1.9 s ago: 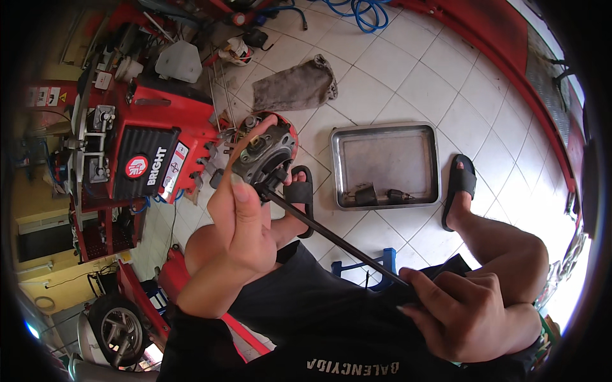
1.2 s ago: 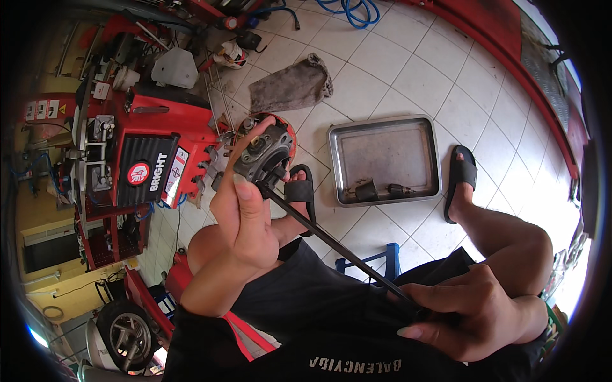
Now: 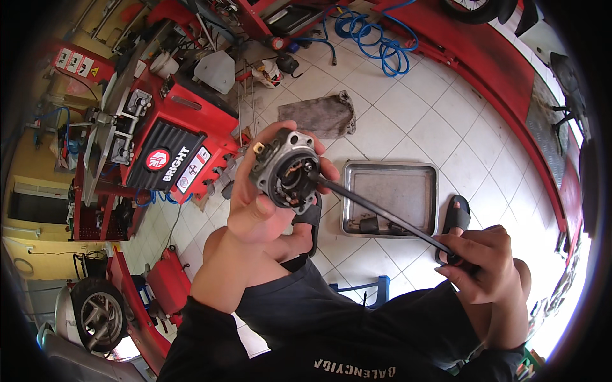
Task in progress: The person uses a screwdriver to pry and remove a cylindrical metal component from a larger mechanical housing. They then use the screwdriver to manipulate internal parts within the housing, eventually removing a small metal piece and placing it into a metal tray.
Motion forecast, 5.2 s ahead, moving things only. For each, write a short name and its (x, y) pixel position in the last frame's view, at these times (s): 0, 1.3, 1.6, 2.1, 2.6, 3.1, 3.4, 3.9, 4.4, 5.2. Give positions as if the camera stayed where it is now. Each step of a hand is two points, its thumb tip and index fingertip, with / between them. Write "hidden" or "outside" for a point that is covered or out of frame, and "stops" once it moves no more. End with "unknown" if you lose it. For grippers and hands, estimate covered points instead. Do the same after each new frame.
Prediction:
round grey metal motor housing: (289, 173) (380, 124) (397, 113) (394, 113) (354, 94) (362, 117) (364, 124) (362, 158) (370, 154) (357, 159)
long screwdriver with red handle: (402, 223) hidden (425, 168) (435, 172) (438, 172) (457, 181) (469, 187) (428, 180) (436, 180) (401, 215)
left hand: (258, 208)/(290, 118) (435, 163)/(418, 129) (432, 140)/(413, 111) (428, 137)/(404, 117) (392, 109)/(367, 93) (384, 119)/(361, 105) (364, 115)/(370, 106) (333, 135)/(374, 137) (339, 134)/(383, 132) (326, 159)/(367, 129)
right hand: (441, 269)/(442, 240) (437, 217)/(431, 195) (431, 204)/(431, 200) (443, 204)/(442, 204) (444, 203)/(441, 194) (449, 199)/(443, 189) (466, 197)/(456, 195) (442, 225)/(433, 227) (444, 228)/(434, 232) (427, 236)/(418, 252)

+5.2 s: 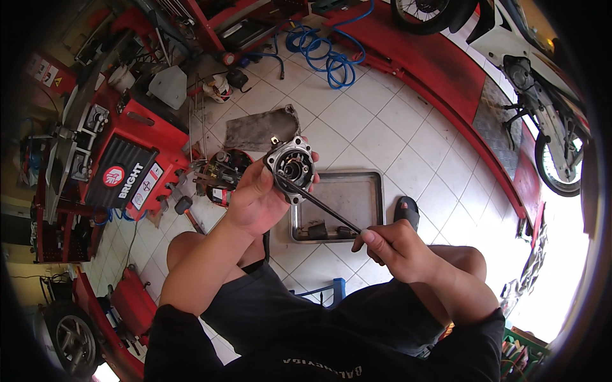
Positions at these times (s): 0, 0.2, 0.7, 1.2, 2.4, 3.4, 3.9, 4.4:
round grey metal motor housing: (291, 169) (291, 171) (292, 172) (282, 171) (277, 174) (278, 177) (286, 189) (327, 212)
long screwdriver with red handle: (338, 217) (341, 215) (340, 215) (341, 223) (344, 211) (352, 206) (355, 199) (356, 164)
left hand: (261, 170)/(302, 141) (260, 172)/(302, 143) (262, 175)/(302, 144) (249, 185)/(293, 135) (251, 193)/(284, 135) (249, 195)/(287, 140) (256, 201)/(303, 154) (323, 245)/(327, 174)
right hand: (364, 233)/(359, 250) (365, 234)/(359, 250) (368, 234)/(361, 248) (368, 240)/(360, 250) (368, 236)/(367, 239) (372, 231)/(369, 234) (371, 234)/(369, 235) (334, 245)/(348, 212)

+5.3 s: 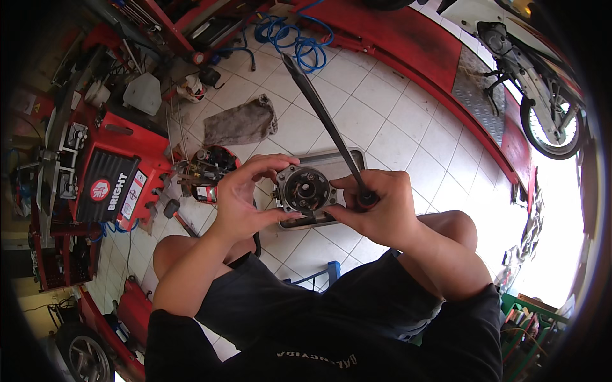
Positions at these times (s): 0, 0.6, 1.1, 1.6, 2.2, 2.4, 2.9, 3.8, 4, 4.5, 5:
long screwdriver with red handle: (332, 129) (335, 124) (332, 128) (298, 160) (371, 136) (369, 134) (367, 116) (365, 113) (365, 113) (345, 131) (354, 123)
right hand: (332, 210)/(335, 184) (331, 210)/(337, 185) (331, 210)/(336, 185) (323, 212)/(332, 183) (342, 173)/(344, 180) (337, 184)/(338, 177) (335, 206)/(333, 181) (339, 209)/(339, 187) (340, 210)/(339, 187) (336, 219)/(329, 172) (331, 193)/(333, 178)

